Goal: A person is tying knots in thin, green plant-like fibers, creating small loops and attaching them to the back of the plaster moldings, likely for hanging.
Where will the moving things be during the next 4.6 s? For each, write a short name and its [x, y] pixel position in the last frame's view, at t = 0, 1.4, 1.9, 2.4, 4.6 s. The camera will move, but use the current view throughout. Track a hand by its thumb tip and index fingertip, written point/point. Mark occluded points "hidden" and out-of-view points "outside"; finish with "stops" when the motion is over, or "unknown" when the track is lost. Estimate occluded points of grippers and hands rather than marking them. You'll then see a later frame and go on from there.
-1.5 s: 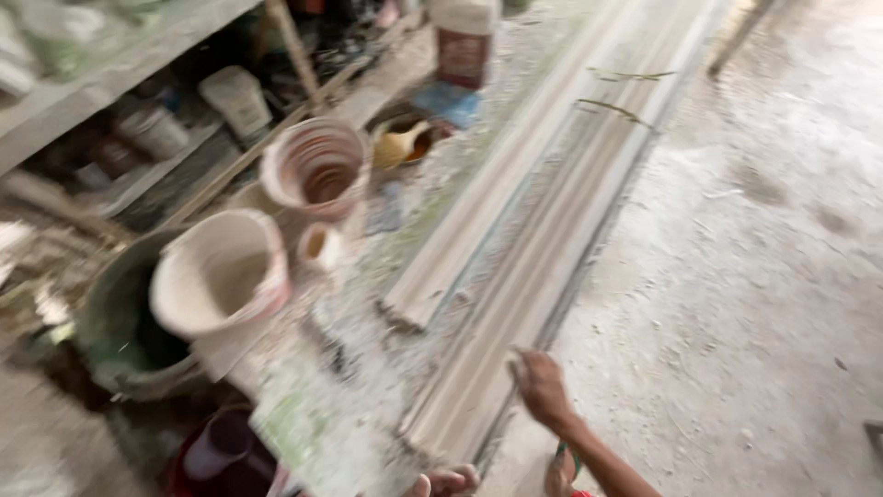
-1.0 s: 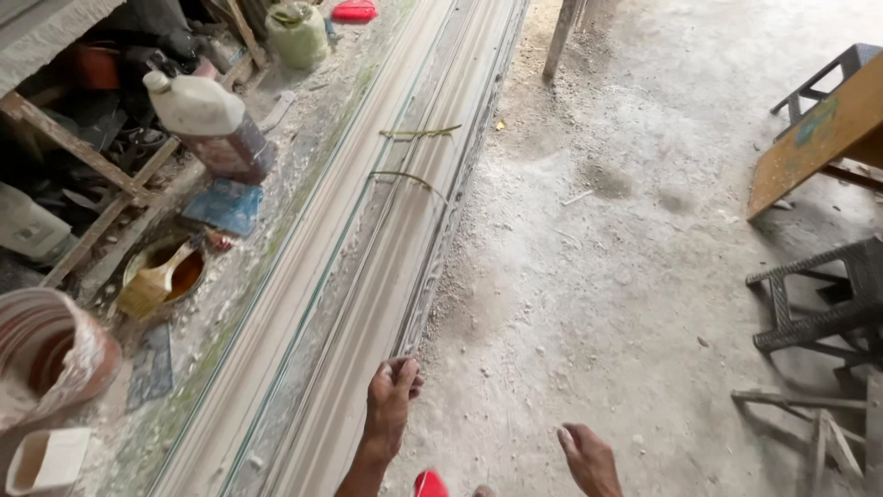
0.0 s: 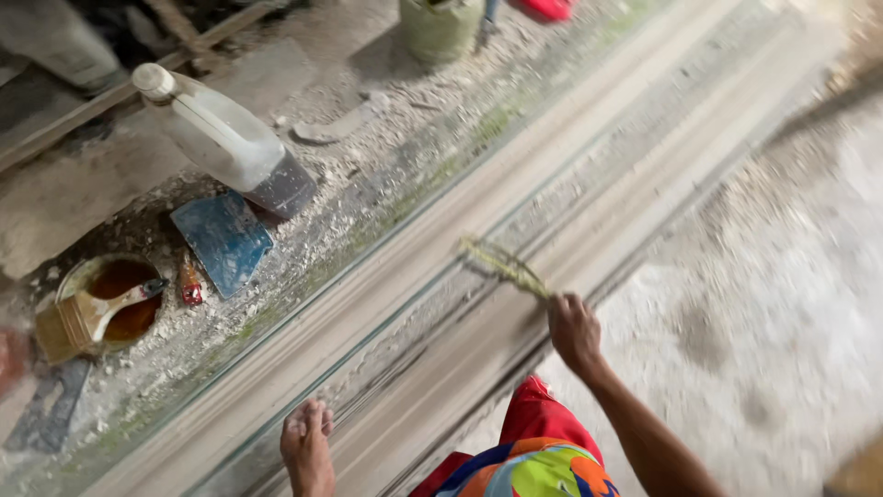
bunch of thin green fiber strands: [505, 266] [394, 163] hidden hidden hidden
putty knife with orange-red handle: [190, 280] [190, 280] [190, 280] hidden outside
right hand: [550, 310]/[554, 310] outside outside outside outside

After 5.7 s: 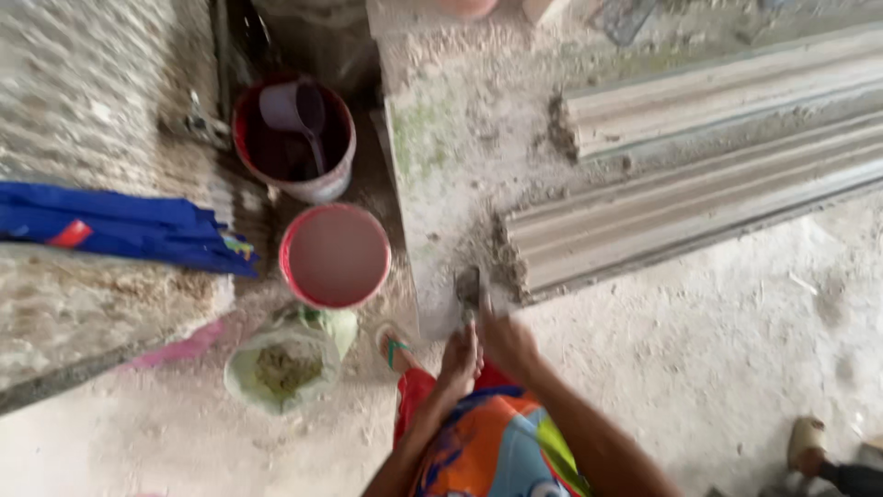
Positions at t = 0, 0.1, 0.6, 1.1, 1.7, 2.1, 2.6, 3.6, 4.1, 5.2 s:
putty knife with orange-red handle: [481, 301] [473, 301] [464, 313] [469, 280] [492, 289] [469, 275] [461, 293] [447, 305] [455, 268] [462, 320]
putty knife with plaster-whitened yellow handle: [468, 306] [465, 302] [468, 313] [456, 303] [429, 287] [424, 297] [455, 315] [456, 313] [442, 307] [433, 324]
left hand: [461, 330]/[477, 349] [465, 330]/[481, 349] [479, 334]/[483, 344] [466, 354]/[460, 350] [417, 296]/[406, 287] [414, 322]/[401, 299] [463, 332]/[474, 334] [458, 325]/[475, 332] [453, 334]/[459, 333] [410, 338]/[415, 348]
right hand: [473, 331]/[483, 318] [473, 332]/[477, 321] [473, 334]/[477, 316] [473, 299]/[475, 282] [479, 300]/[472, 299] [471, 287]/[461, 277] [459, 305]/[460, 283] [438, 291]/[452, 273] [464, 278]/[468, 269] [470, 331]/[474, 323]

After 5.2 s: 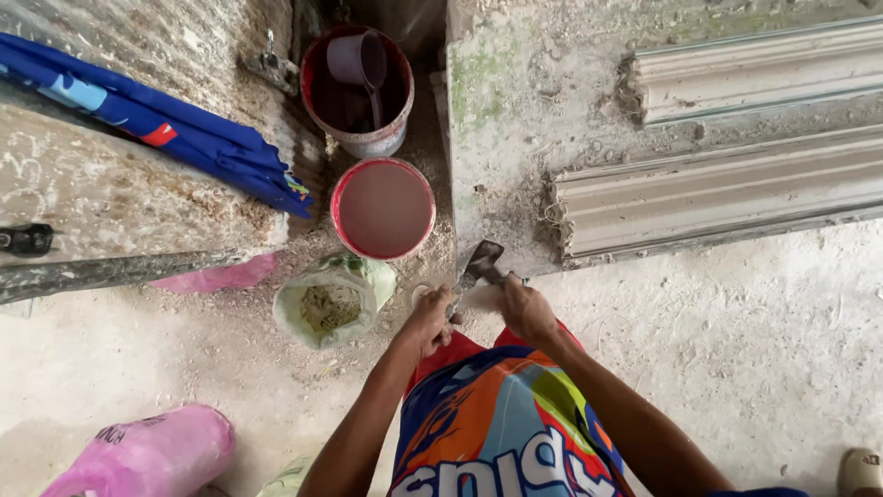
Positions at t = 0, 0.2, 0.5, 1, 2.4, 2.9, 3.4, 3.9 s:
putty knife with orange-red handle: [497, 277] [535, 268] [496, 270] [512, 173] [535, 180] [493, 196] [525, 254] [724, 316]
putty knife with plaster-whitened yellow handle: [468, 277] [448, 273] [400, 269] [391, 276] [414, 252] [418, 258] [417, 261] [597, 165]
left hand: [444, 290]/[447, 304] [430, 293]/[445, 306] [387, 292]/[400, 314] [389, 305]/[397, 322] [413, 283]/[417, 300] [416, 293]/[421, 306] [427, 292]/[416, 299] [584, 212]/[563, 213]
right hand: [504, 296]/[508, 289] [520, 275]/[523, 260] [500, 284]/[495, 276] [510, 204]/[508, 189] [535, 210]/[536, 175] [498, 225]/[492, 196] [519, 284]/[523, 277] [673, 348]/[663, 346]

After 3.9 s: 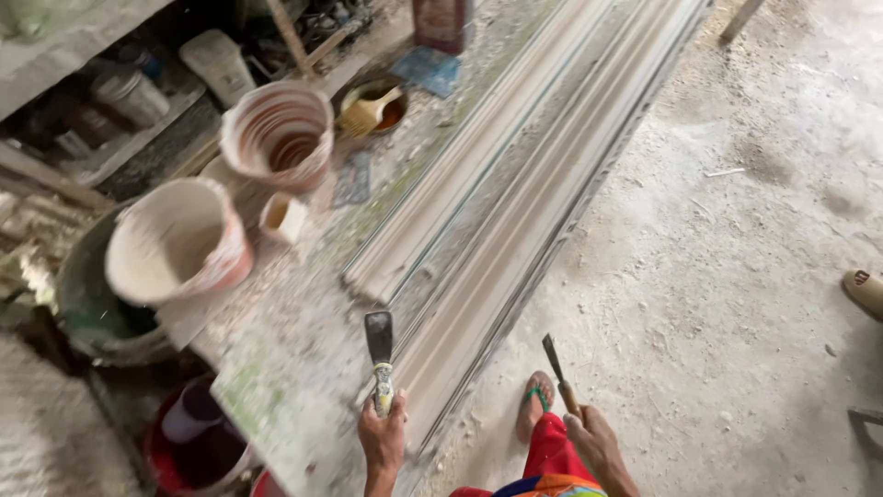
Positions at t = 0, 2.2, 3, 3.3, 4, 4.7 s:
putty knife with orange-red handle: [560, 377] [477, 27] stops
putty knife with plaster-whitened yellow handle: [381, 360] [548, 178] [502, 334] [438, 443] [470, 390] [440, 466]
left hand: [401, 402]/[393, 413] [590, 210]/[580, 219] [552, 459]/[544, 466] [495, 496]/outside outside [394, 416]/[386, 411]
right hand: [570, 424]/[569, 423] [554, 156]/[552, 175] [520, 337]/[520, 335] [449, 457]/[451, 449] [481, 400]/[483, 393] [437, 483]/[431, 461]

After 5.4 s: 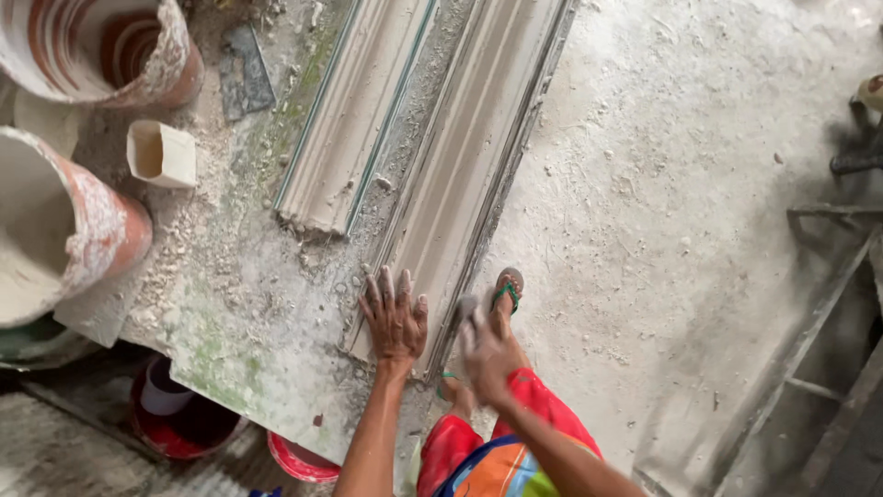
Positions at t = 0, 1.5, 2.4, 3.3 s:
putty knife with plaster-whitened yellow handle: [469, 315] outside outside outside
left hand: [425, 306]/[405, 276] [498, 138]/[476, 108] [526, 3]/outside outside
right hand: [472, 349]/[472, 329] [579, 9]/[572, 23] outside outside

